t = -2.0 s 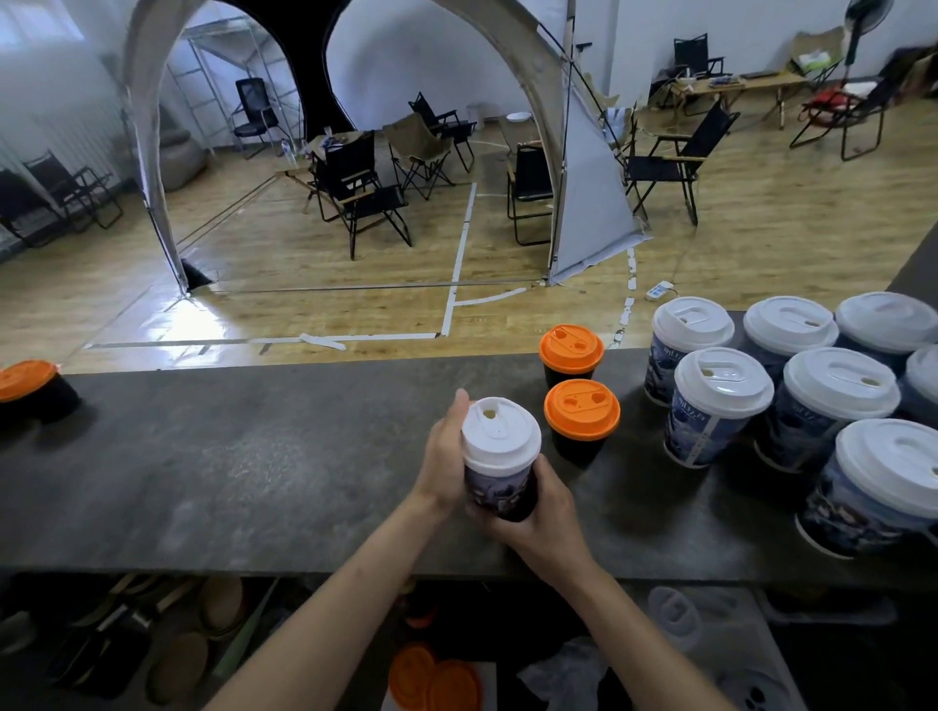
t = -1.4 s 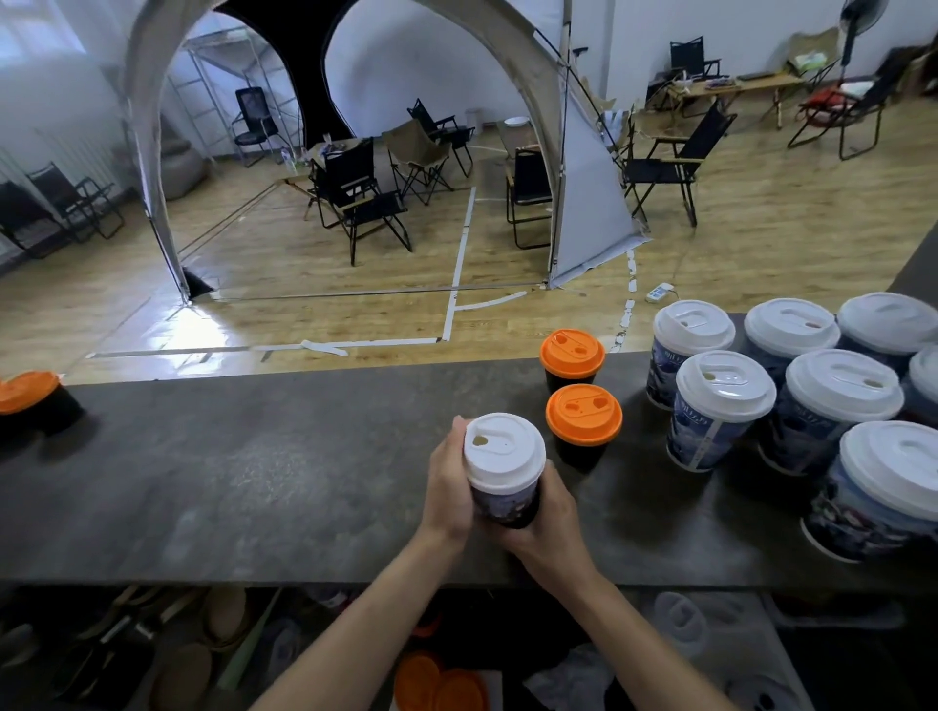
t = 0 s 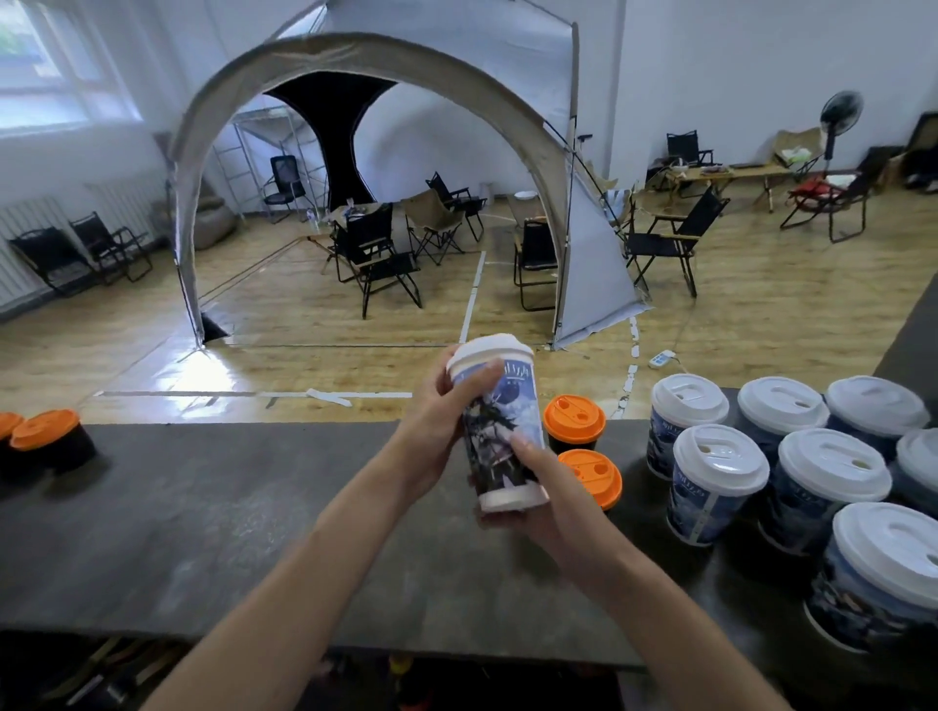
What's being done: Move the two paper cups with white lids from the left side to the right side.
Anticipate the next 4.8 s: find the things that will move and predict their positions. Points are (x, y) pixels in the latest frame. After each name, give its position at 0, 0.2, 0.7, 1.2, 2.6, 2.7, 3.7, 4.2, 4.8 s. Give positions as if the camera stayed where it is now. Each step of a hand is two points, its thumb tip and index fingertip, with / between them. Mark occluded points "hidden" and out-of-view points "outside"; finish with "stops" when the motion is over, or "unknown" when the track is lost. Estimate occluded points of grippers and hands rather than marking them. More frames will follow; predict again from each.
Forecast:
blue printed paper cup with white lid: (500, 422) (498, 348) (493, 350) (518, 315) (539, 300) (534, 303) (551, 310) (552, 312) (585, 338)
left hand: (507, 374)/(492, 363) (501, 290)/(497, 302) (497, 288)/(502, 301) (522, 260)/(511, 263) (548, 273)/(513, 239) (548, 275)/(516, 247) (579, 302)/(526, 229) (553, 256)/(545, 257) (519, 331)/(542, 335)
right hand: (504, 441)/(481, 428) (496, 361)/(490, 368) (503, 366)/(472, 392) (534, 326)/(504, 360) (566, 299)/(523, 366) (566, 308)/(497, 374) (581, 309)/(503, 366) (606, 293)/(500, 358) (548, 368)/(646, 319)

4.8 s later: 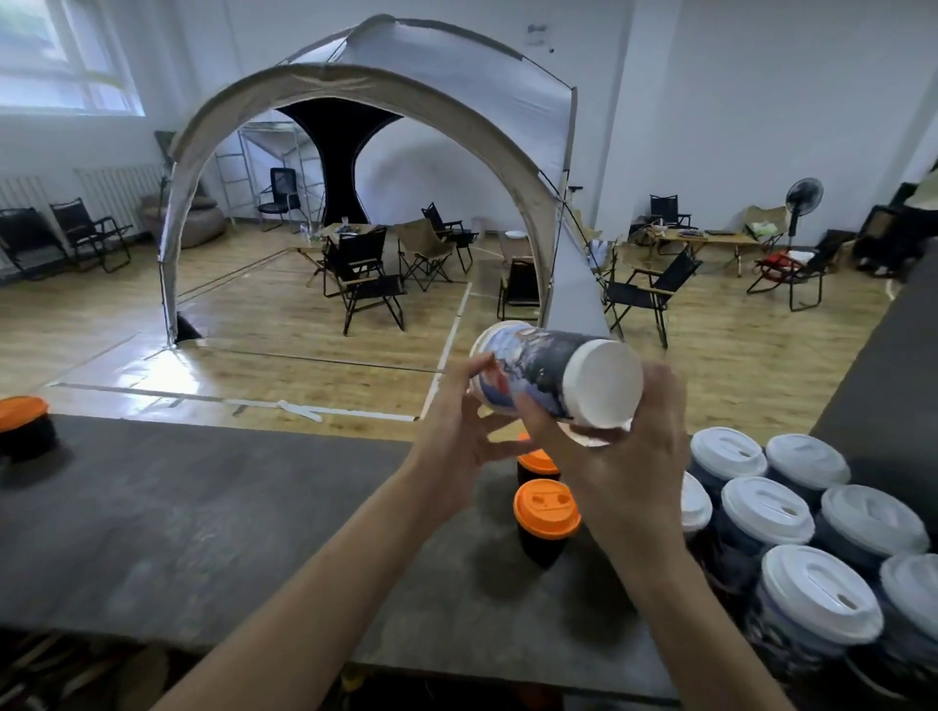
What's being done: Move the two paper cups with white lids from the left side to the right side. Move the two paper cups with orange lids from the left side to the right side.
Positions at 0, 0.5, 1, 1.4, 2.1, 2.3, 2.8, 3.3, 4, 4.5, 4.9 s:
blue printed paper cup with white lid: (557, 375) (521, 429) (555, 482) (650, 594) (695, 592) stops
black paper cup with orange lid: (22, 427) (22, 427) (22, 427) (22, 427) (22, 427) (22, 427) (22, 427) (22, 427) (44, 442) (378, 544) (410, 561)
black paper cup with orange lid: hidden hidden hidden hidden hidden hidden outside outside outside (325, 507) (330, 513)
left hand: (501, 363)/(520, 369) (468, 433)/(533, 437) (527, 456)/(571, 469) (697, 643)/(682, 526) (703, 626)/(700, 530) (672, 613)/(652, 525) (184, 552)/(180, 525) outside outside (341, 520)/(329, 477) (339, 535)/(333, 494)
right hand: (523, 397)/(608, 364) (498, 435)/(558, 389) (539, 497)/(606, 449) (624, 647)/(667, 592) (647, 656)/(711, 625) (635, 681)/(681, 662) (240, 540)/(264, 505) outside outside/(45, 412) (328, 562)/(393, 495) (369, 591)/(431, 511)

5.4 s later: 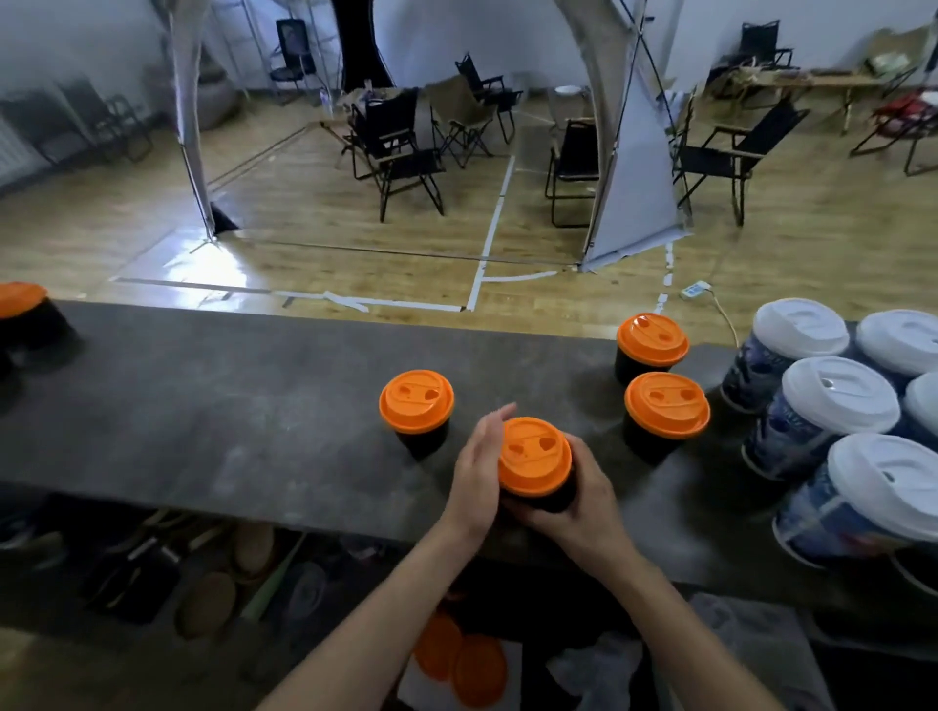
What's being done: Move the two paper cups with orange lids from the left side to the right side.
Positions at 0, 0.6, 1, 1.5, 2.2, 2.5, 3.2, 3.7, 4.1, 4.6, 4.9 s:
left hand: (505, 420)/(521, 414) (489, 418)/(522, 436) (493, 416)/(527, 445) (487, 422)/(533, 443) (488, 426)/(526, 450) (488, 422)/(525, 448) (485, 419)/(520, 442) (493, 420)/(531, 446) (492, 424)/(534, 447) (489, 418)/(526, 441) (499, 423)/(537, 446)

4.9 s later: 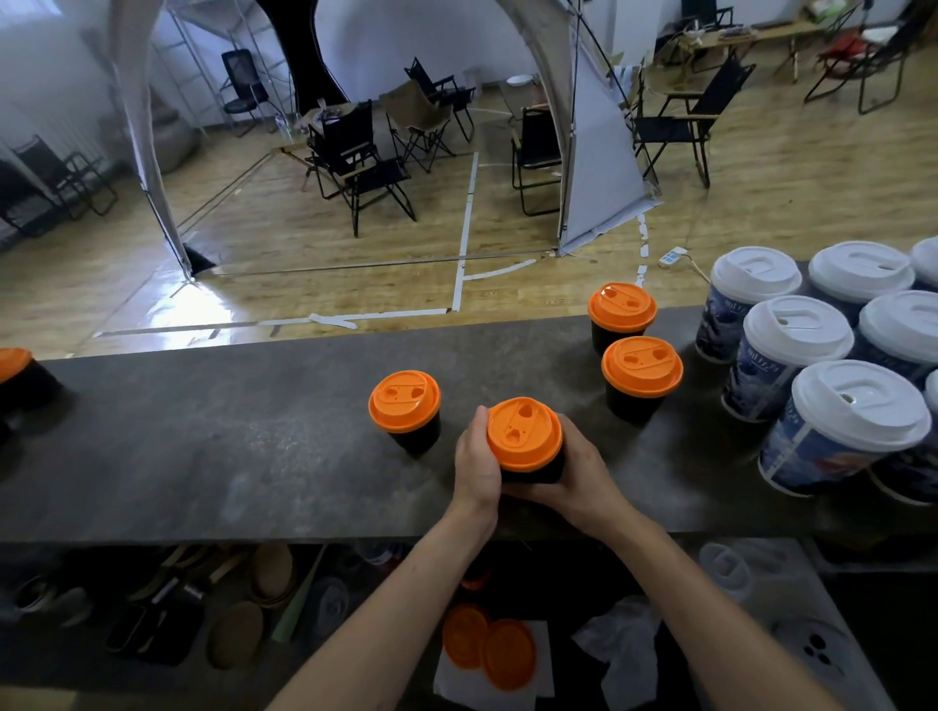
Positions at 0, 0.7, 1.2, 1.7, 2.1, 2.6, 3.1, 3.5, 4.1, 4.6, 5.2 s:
black paper cup with orange lid: (525, 440) (492, 366) stops
black paper cup with orange lid: (406, 410) (411, 417) (494, 462) (495, 462) (494, 459) (492, 454) (493, 465) (495, 463) (491, 461) stops
left hand: (483, 409)/(523, 424) (442, 413)/(406, 372) (446, 427)/(477, 413) (453, 426)/(488, 424) (457, 424)/(489, 423) (450, 417)/(488, 425) (452, 419)/(498, 429) (453, 418)/(493, 432) (454, 422)/(484, 426) (459, 416)/(494, 420) (453, 419)/(494, 429)
right hand: (500, 488)/(523, 415) (486, 422)/(536, 358) (466, 510)/(497, 439) (459, 515)/(497, 437) (458, 511)/(496, 436) (466, 497)/(497, 433) (471, 508)/(492, 432) (472, 507)/(492, 433) (461, 507)/(500, 437) stops

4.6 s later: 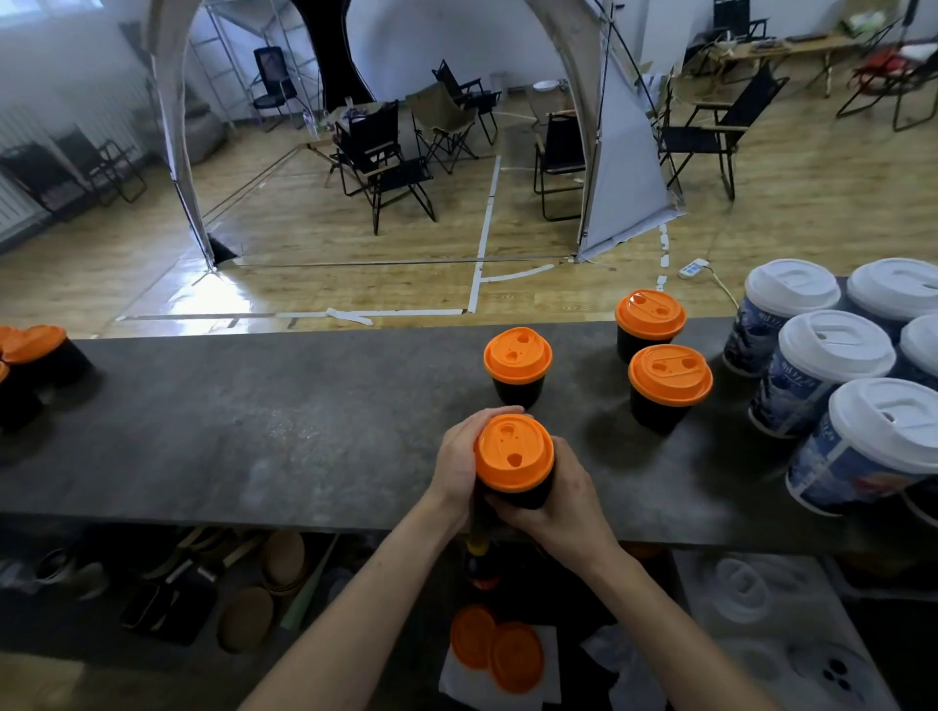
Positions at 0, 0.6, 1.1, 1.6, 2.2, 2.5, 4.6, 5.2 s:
black paper cup with orange lid: (514, 459) (517, 454) (518, 452) (517, 450) (526, 321) (550, 105) outside outside
left hand: (483, 415)/(518, 420) (477, 417)/(518, 429) (479, 411)/(519, 429) (469, 419)/(516, 431) (542, 307)/(523, 305) (534, 95)/(558, 118) outside outside
right hand: (487, 499)/(520, 432) (483, 500)/(523, 432) (493, 496)/(526, 439) (502, 496)/(524, 434) (542, 322)/(501, 344) (616, 92)/(491, 167) outside/(448, 73) outside/(434, 55)

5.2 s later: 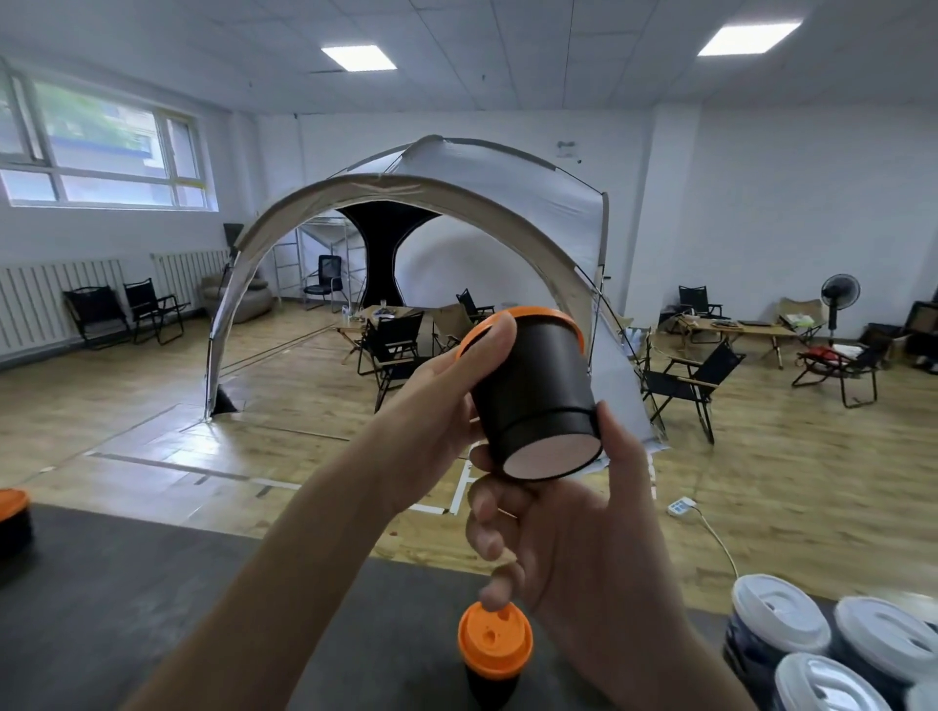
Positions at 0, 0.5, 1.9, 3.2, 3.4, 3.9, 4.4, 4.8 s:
black paper cup with orange lid: (494, 651) (494, 651) (494, 651) outside (465, 663) (495, 584) (537, 576) (550, 562)
black paper cup with orange lid: (533, 393) (541, 438) outside outside stops
left hand: (517, 330)/(542, 359) (536, 425)/(539, 351) (624, 696)/(644, 670) outside/(461, 655) (471, 643)/(466, 600) (490, 563)/(508, 524) (524, 574)/(536, 522) (542, 581)/(543, 532)
right hand: (599, 408)/(462, 469) (574, 446)/(526, 416) outside outside/(470, 699) outside/(481, 668) (518, 608)/(457, 623) (591, 581)/(481, 610) (604, 575)/(495, 625)

